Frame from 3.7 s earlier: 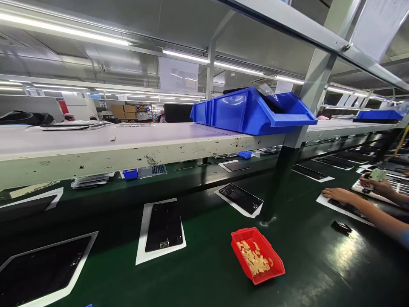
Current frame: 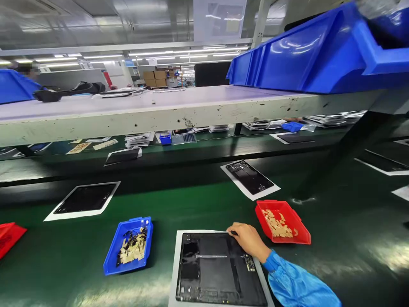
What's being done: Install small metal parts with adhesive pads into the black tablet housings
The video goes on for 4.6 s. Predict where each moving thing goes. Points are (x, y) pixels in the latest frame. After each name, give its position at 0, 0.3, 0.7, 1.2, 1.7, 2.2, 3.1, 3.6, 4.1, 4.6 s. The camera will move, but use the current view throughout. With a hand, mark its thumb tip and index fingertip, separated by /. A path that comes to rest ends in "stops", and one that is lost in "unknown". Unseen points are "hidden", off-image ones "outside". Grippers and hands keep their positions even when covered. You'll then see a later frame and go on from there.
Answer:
black tablet housing: (217, 268) (209, 272) (212, 275) stops
white protective sheet: (216, 269) (208, 274) (213, 276) stops
small metal part with adhesive pad: hidden hidden hidden hidden hidden (121, 237) (234, 253) (244, 253) stops
black tweezers: (234, 233) (223, 237) (245, 229) (248, 233) (250, 234) (250, 235) (257, 261) (268, 256) stops
right hand: (233, 233)/(228, 237) (222, 236)/(217, 240) (236, 226)/(234, 224) (240, 228)/(237, 226) (241, 229)/(238, 227) (241, 230)/(239, 227) (238, 250)/(229, 253) (248, 248)/(250, 258) (246, 253)/(246, 259) (248, 250)/(248, 257)

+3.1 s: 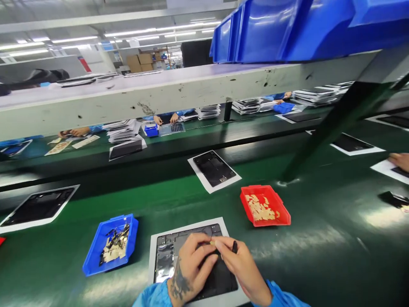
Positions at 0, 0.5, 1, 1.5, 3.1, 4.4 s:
small metal part with adhesive pad: (212, 242) (223, 241) (225, 241) (226, 241) (255, 219) (246, 222)
black tweezers: (235, 247) (246, 242) (245, 245) (245, 242) (275, 240) (267, 232)
left hand: (211, 254)/(218, 246) (222, 237)/(219, 240) (228, 239)/(224, 241) (227, 239)/(223, 244) (256, 202)/(258, 199) (247, 218)/(244, 221)
right hand: (215, 239)/(208, 241) (227, 236)/(229, 245) (226, 239)/(226, 245) (228, 236)/(229, 243) (261, 223)/(258, 225) (252, 220)/(248, 224)

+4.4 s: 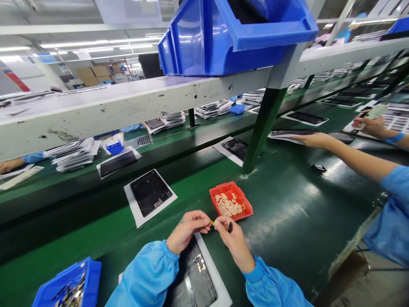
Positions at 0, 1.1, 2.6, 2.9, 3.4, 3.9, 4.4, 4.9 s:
small metal part with adhesive pad: (212, 223) (213, 221) (161, 245) (147, 251) (129, 251) (128, 251) (129, 251) hidden
black tweezers: (230, 228) (226, 232) (235, 197) (199, 217) (165, 236) (146, 277) (146, 276) (174, 253)
left hand: (211, 220)/(210, 223) (211, 219)/(214, 224) (157, 242)/(163, 231) (138, 247)/(146, 230) (122, 248)/(132, 233) (120, 248)/(132, 233) (122, 248)/(133, 233) (116, 250)/(129, 234)
right hand: (216, 220)/(215, 224) (215, 223)/(212, 225) (228, 193)/(225, 192) (207, 192)/(192, 211) (158, 242)/(151, 234) (149, 275)/(125, 279) (151, 269)/(125, 280) (169, 251)/(167, 250)

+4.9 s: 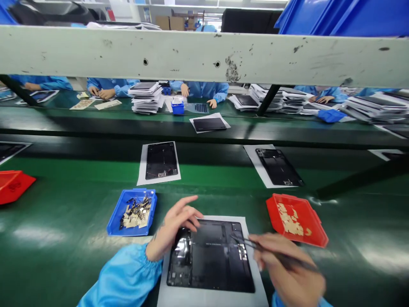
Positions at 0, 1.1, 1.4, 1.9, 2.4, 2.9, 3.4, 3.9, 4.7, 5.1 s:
black tweezers: (275, 254) (209, 208) (208, 208) (201, 209) stops
left hand: (193, 207)/(198, 197) (182, 235)/(189, 228) (179, 233)/(185, 227) (183, 231)/(188, 227) (183, 232)/(189, 227) (182, 233)/(188, 227) (182, 232)/(188, 227) (182, 231)/(188, 226) (184, 231)/(186, 220) (184, 230)/(186, 219)
right hand: (265, 247)/(261, 244) (205, 205)/(207, 208) (203, 205)/(206, 207) (195, 208)/(199, 209) (196, 209)/(199, 210) (196, 210)/(198, 211) stops

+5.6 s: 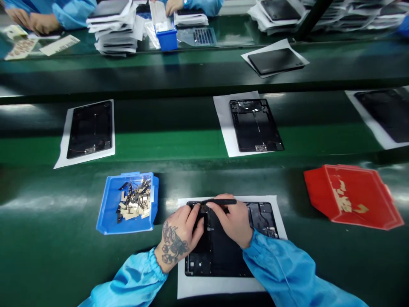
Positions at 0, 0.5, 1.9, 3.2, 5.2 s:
black tweezers: (220, 202) (226, 207) (230, 198) (224, 207) (238, 203)
right hand: (212, 201)/(214, 201) (214, 206)/(215, 206) (219, 197)/(221, 196) (216, 206)/(216, 204) (222, 199)/(225, 198)

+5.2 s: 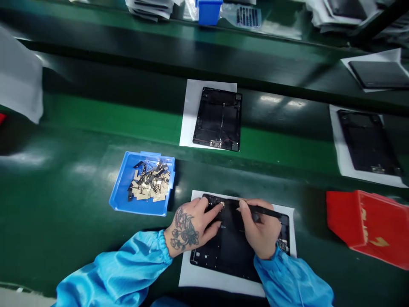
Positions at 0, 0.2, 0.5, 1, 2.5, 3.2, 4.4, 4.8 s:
black tablet housing: (238, 238) (238, 238) (238, 238) (244, 247) stops
black tweezers: (261, 211) (267, 210) (273, 216) (231, 217) (254, 219) (248, 218) (242, 231) (243, 223)
left hand: (218, 222)/(222, 204) (218, 221)/(221, 203) (213, 212)/(216, 195) (207, 210)/(212, 208) (210, 210)/(215, 207) stops
right hand: (242, 203)/(245, 202) (247, 203)/(252, 201) (267, 207)/(258, 210) (225, 211)/(224, 210) (241, 216)/(239, 208) (234, 214)/(231, 209) (230, 225)/(225, 221) (237, 217)/(230, 212)

